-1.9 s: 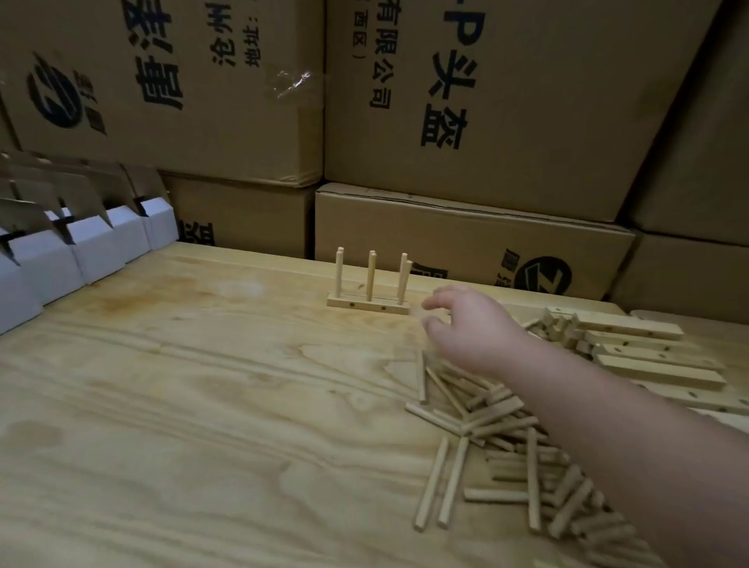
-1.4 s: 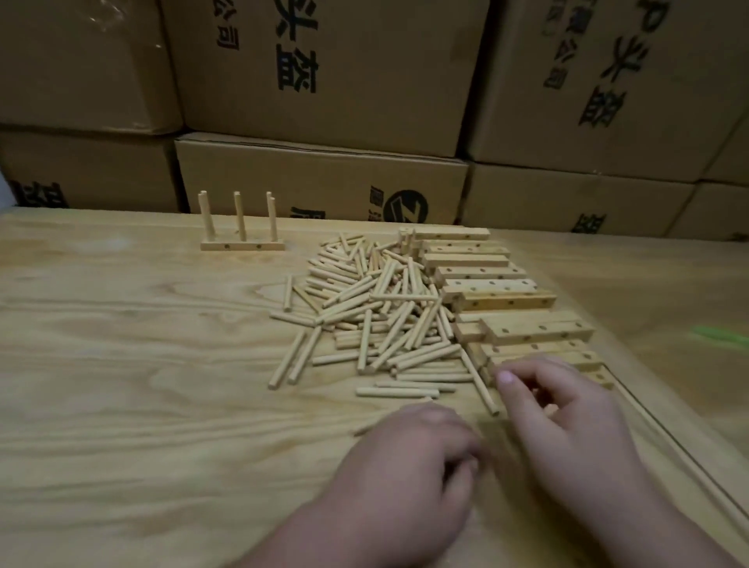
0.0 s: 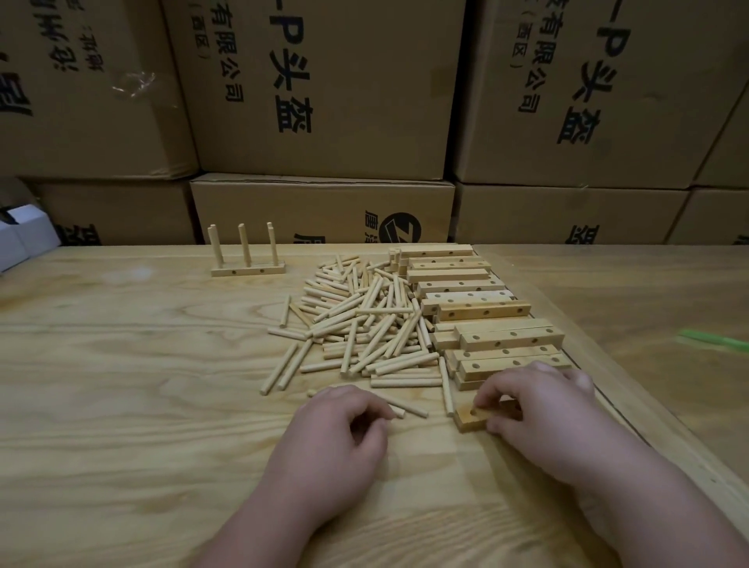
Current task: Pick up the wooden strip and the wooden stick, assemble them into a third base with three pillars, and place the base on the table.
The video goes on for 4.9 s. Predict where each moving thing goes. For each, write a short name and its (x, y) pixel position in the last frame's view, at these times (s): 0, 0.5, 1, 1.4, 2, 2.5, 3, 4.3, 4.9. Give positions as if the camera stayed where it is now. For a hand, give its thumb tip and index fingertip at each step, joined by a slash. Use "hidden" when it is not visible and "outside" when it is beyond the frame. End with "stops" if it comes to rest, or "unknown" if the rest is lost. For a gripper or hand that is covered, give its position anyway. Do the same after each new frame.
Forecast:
darker wooden strip with holes: (491, 413) (331, 368) (267, 354) (276, 351) (334, 395) (324, 400) (317, 413) (288, 399) (298, 400)
wooden dowel: (406, 383) (406, 383) (389, 365) (375, 351) (392, 329) (392, 348) (395, 360) (338, 321) (360, 330)
wooden dowel: (386, 408) (386, 408) (386, 408) (386, 408) (386, 408) (386, 408) (386, 408) (345, 371) (349, 380)
left hand: (383, 421)/(393, 422) (356, 375)/(364, 373) (297, 345)/(314, 340) (289, 342)/(316, 344) (341, 378)/(364, 383) (342, 374)/(355, 373) (345, 369)/(357, 376) (297, 352)/(323, 372) (304, 351)/(335, 365)
right hand: (478, 411)/(473, 403) (393, 362)/(386, 357) (361, 392)/(370, 393) (386, 367)/(386, 370) (421, 340)/(412, 328) (408, 354)/(398, 341) (392, 363)/(388, 355) (379, 380)/(376, 381) (379, 377)/(371, 374)

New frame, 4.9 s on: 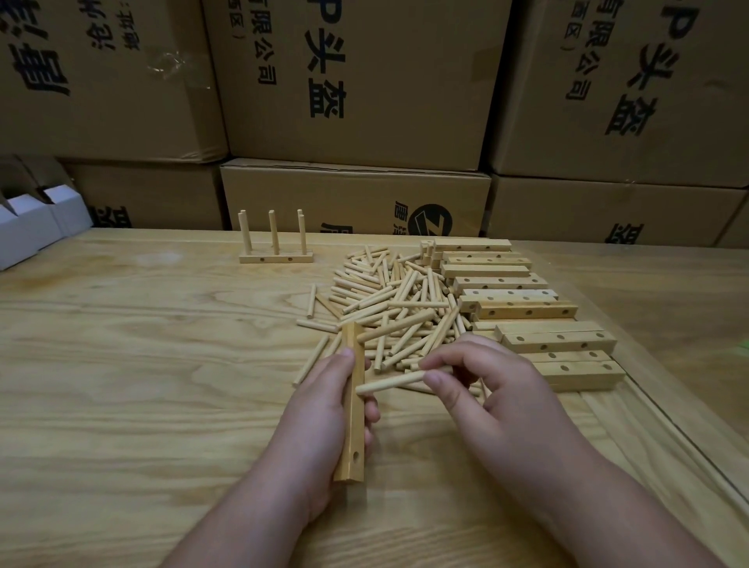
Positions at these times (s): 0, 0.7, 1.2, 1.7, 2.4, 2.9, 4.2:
darker wooden strip with holes: (352, 402) (364, 411) (344, 399) (321, 390) (330, 384) (335, 387) (345, 362)
wooden dowel: (396, 326) (404, 333) (360, 310) (304, 304) (331, 300) (352, 303) (295, 299)
wooden dowel: (400, 381) (402, 391) (370, 352) (306, 334) (354, 337) (376, 350) (350, 306)
wooden dowel: (415, 389) (415, 389) (415, 389) (419, 392) (371, 401) (383, 406) (409, 319)
left hand: (343, 345)/(373, 361) (347, 349)/(381, 365) (331, 349)/(367, 365) (319, 360)/(342, 359) (312, 348)/(342, 352) (310, 349)/(343, 349) (348, 353)/(336, 347)
right hand: (426, 378)/(418, 375) (420, 383)/(408, 383) (445, 352)/(443, 361) (438, 383)/(444, 392) (415, 368)/(405, 369) (418, 373)/(408, 366) (401, 374)/(402, 374)

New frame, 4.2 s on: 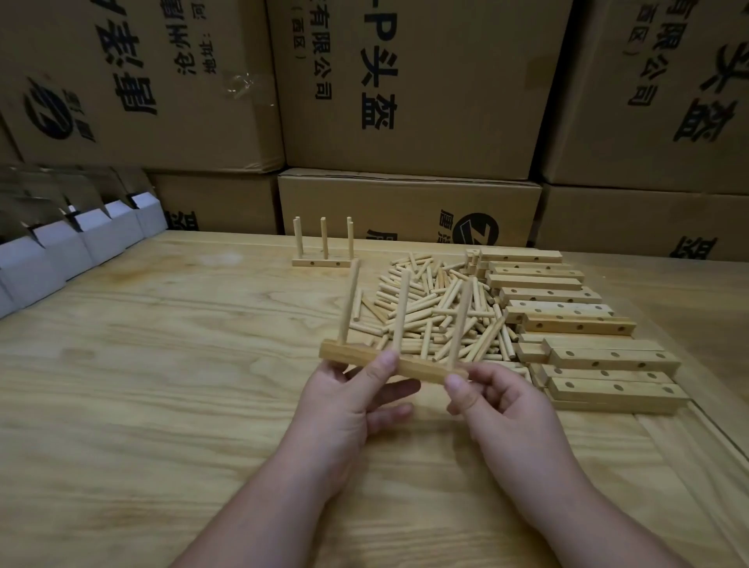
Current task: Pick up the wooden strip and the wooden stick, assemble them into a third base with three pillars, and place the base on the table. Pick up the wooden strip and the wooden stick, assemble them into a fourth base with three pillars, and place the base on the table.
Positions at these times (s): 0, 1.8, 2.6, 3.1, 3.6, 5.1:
darker wooden strip with holes: (393, 363) hidden hidden hidden (324, 267) (324, 267)
wooden dowel: (349, 301) hidden hidden hidden (297, 243) (297, 243)
wooden dowel: (400, 310) hidden hidden hidden (325, 243) (325, 243)
wooden dowel: (460, 324) hidden hidden hidden (351, 243) (351, 243)
pale wooden strip with holes: (617, 395) hidden hidden hidden hidden (561, 387)

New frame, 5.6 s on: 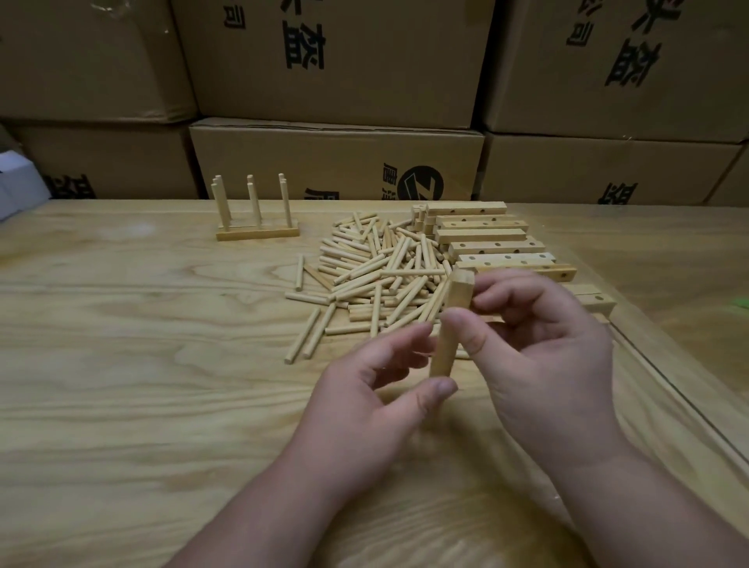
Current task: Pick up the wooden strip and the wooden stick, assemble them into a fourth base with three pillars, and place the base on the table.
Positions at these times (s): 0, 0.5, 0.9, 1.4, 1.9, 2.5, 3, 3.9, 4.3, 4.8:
pale wooden strip with holes: (452, 324) (378, 341) (377, 368) (364, 382) (364, 399) (360, 406) (360, 419) (383, 432) stops
wooden dowel: (486, 351) (484, 347) (487, 346) (439, 322) (413, 341) (424, 339) (438, 349) stops
left hand: (446, 387)/(444, 330) (377, 330)/(387, 313) (367, 326)/(391, 323) (370, 325)/(385, 330) (372, 322)/(380, 336) (372, 318)/(387, 349) (381, 326)/(387, 353) (372, 323)/(398, 372) (374, 325)/(393, 374) (373, 325)/(392, 377)
right hand: (446, 319)/(480, 309) (473, 348)/(495, 365) (492, 365)/(511, 385) (451, 357)/(454, 354) (440, 355)/(435, 345) (457, 346)/(442, 337) (437, 358)/(432, 349) (423, 362)/(424, 360) (421, 355)/(424, 357) (422, 358)/(424, 364)

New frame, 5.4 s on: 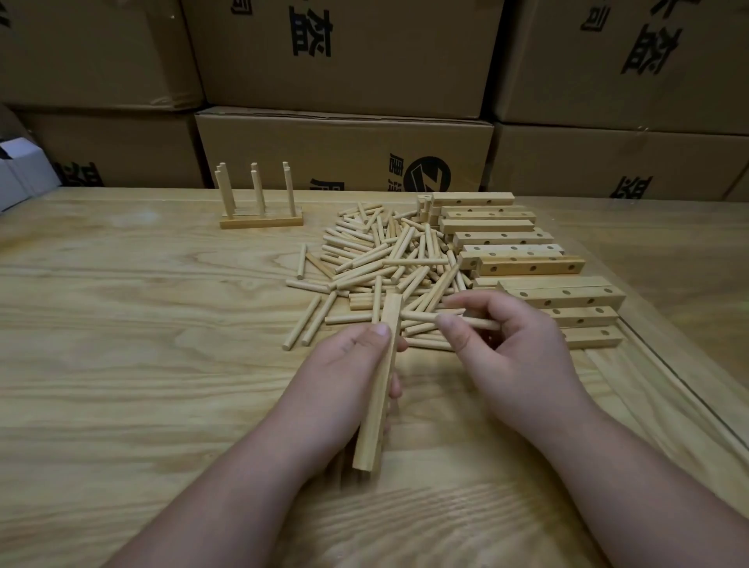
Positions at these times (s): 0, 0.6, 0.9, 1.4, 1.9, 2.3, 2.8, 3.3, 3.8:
pale wooden strip with holes: (378, 382) (353, 360) (358, 362) (356, 362) (355, 354) (362, 363) (375, 370) (358, 362) (359, 361)
wooden dowel: (449, 320) (400, 278) (410, 285) (408, 283) (410, 282) (427, 296) (446, 315) (417, 294) (408, 285)
wooden dowel: hidden (419, 328) (422, 327) (426, 314) (422, 348) (417, 368) (426, 377) (421, 352) (408, 341)
left hand: (377, 318)/(408, 348) (340, 303)/(382, 323) (348, 304)/(385, 326) (345, 305)/(385, 324) (343, 296)/(384, 310) (358, 301)/(394, 320) (378, 312)/(410, 330) (347, 301)/(387, 316) (342, 303)/(384, 319)
right hand: (441, 313)/(442, 307) (430, 336)/(418, 320) (433, 341)/(419, 323) (431, 321)/(418, 310) (409, 347)/(397, 337) (395, 369)/(394, 365) (403, 376)/(405, 387) (418, 351)/(417, 351) (445, 321)/(442, 353)

